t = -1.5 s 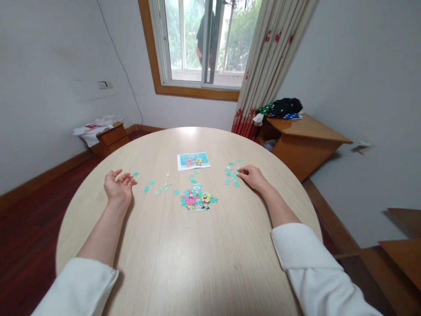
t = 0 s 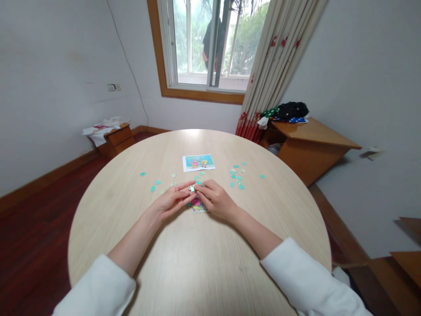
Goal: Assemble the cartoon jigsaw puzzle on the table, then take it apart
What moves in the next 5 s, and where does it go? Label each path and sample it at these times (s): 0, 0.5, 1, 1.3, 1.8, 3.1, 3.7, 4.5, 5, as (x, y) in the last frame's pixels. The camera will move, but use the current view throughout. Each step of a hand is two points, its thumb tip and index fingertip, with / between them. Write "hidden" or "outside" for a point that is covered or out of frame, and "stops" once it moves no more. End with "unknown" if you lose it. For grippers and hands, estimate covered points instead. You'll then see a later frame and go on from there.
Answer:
light green jigsaw piece: (192, 188) (189, 187) (188, 187) (188, 187) (186, 187) (177, 180) (177, 178) (178, 179) (174, 179)
left hand: (191, 194)/(195, 183) (188, 192)/(192, 182) (186, 191)/(190, 181) (186, 190)/(189, 181) (185, 188)/(188, 182) (179, 183)/(176, 181) (174, 179)/(175, 179) (176, 180)/(174, 176) (174, 180)/(171, 178)
right hand: (199, 193)/(191, 192) (212, 184)/(200, 178) (215, 183)/(204, 175) (215, 182)/(204, 175) (216, 183)/(205, 176) (216, 183)/(205, 176) (216, 183)/(205, 177) (215, 182)/(207, 174) (224, 172)/(223, 172)

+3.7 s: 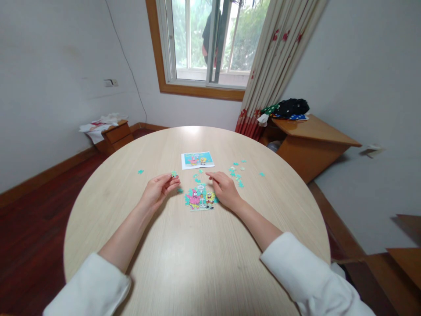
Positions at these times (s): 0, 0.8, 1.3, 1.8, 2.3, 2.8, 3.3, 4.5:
turquoise jigsaw piece: hidden hidden (223, 173) (221, 175) hidden hidden hidden (218, 187)
left hand: (172, 176)/(173, 176) (174, 177)/(171, 173) (172, 177)/(168, 175) (168, 179)/(167, 176) (174, 186)/(170, 191) (189, 204)/(191, 198) (192, 215)/(191, 211) (205, 208)/(209, 204)
right hand: (214, 180)/(203, 174) (214, 179)/(205, 171) (223, 169)/(222, 169) (219, 169)/(219, 172) (219, 172)/(218, 175) (216, 188)/(210, 188) (218, 196)/(213, 195) (217, 183)/(216, 183)

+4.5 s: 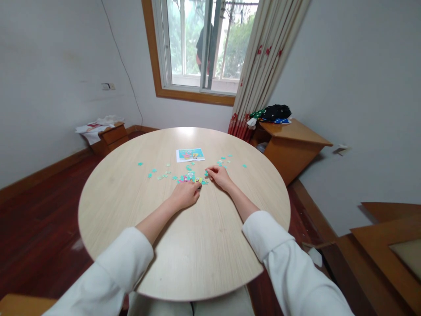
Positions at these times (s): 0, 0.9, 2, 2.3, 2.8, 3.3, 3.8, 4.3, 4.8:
light green jigsaw piece: hidden hidden hidden hidden hidden (171, 167) (176, 166) (181, 168) (185, 174)
left hand: (196, 191)/(199, 188) (195, 188)/(199, 187) (195, 188)/(201, 187) (181, 173)/(181, 168) (175, 175)/(172, 167) (177, 166)/(177, 164) (180, 166)/(177, 167) (182, 170)/(183, 168) (183, 175)/(187, 175)
right hand: (206, 170)/(206, 172) (203, 173)/(201, 175) (203, 174)/(199, 173) (205, 172)/(200, 171) (195, 180)/(189, 173) (192, 186)/(187, 179) (192, 187)/(189, 185) stops

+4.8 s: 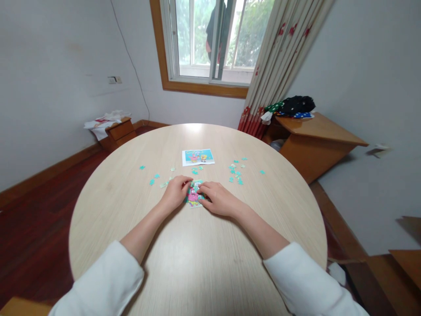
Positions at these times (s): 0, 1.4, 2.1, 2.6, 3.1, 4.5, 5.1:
light green jigsaw piece: (191, 183) hidden hidden hidden (198, 189) stops
left hand: (189, 183)/(193, 183) (190, 182)/(191, 185) (189, 181)/(193, 183) (190, 187)/(194, 190) (190, 186)/(193, 192) (186, 184)/(191, 187) (186, 185)/(191, 189)
right hand: (198, 199)/(197, 196) (198, 199)/(197, 196) (198, 199)/(197, 196) (199, 198)/(198, 196) (216, 183)/(210, 184) (217, 184)/(212, 188) (217, 183)/(211, 187)

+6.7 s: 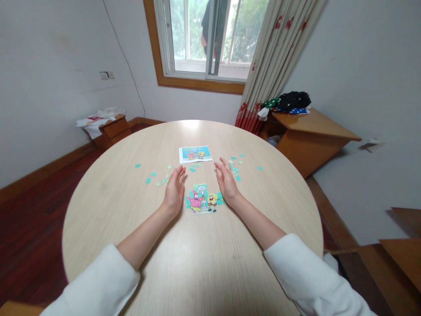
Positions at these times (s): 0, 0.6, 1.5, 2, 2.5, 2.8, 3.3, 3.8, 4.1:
left hand: (174, 169)/(185, 165) (179, 173)/(187, 168) (176, 171)/(180, 173) (139, 162)/(131, 172) (138, 164)/(133, 169) (171, 178)/(169, 174) (170, 180)/(171, 180) (166, 175)/(167, 180) (163, 171)/(164, 175)
right hand: (220, 165)/(219, 156) (217, 165)/(215, 158) (230, 162)/(225, 166) unknown

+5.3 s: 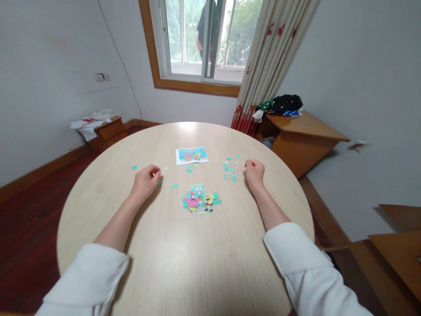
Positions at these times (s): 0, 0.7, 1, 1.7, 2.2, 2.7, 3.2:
pale green jigsaw piece: (160, 174) (162, 173) (162, 172) (166, 174) (176, 176) (192, 193) (193, 194)
pale green and white jigsaw piece: (236, 163) (236, 164) (237, 166) (237, 169) (238, 168) (218, 185) (215, 205)
left hand: (159, 173)/(160, 174) (162, 175)/(163, 172) (162, 175)/(163, 172) (168, 176)/(166, 176) (180, 177)/(178, 174) (197, 195)/(194, 193) (196, 196)/(194, 193)
right hand: (248, 162)/(246, 168) (240, 170)/(232, 165) (238, 168)/(235, 169) (238, 169)/(239, 169) (238, 169)/(238, 166) (217, 183)/(220, 182) (216, 209)/(216, 204)

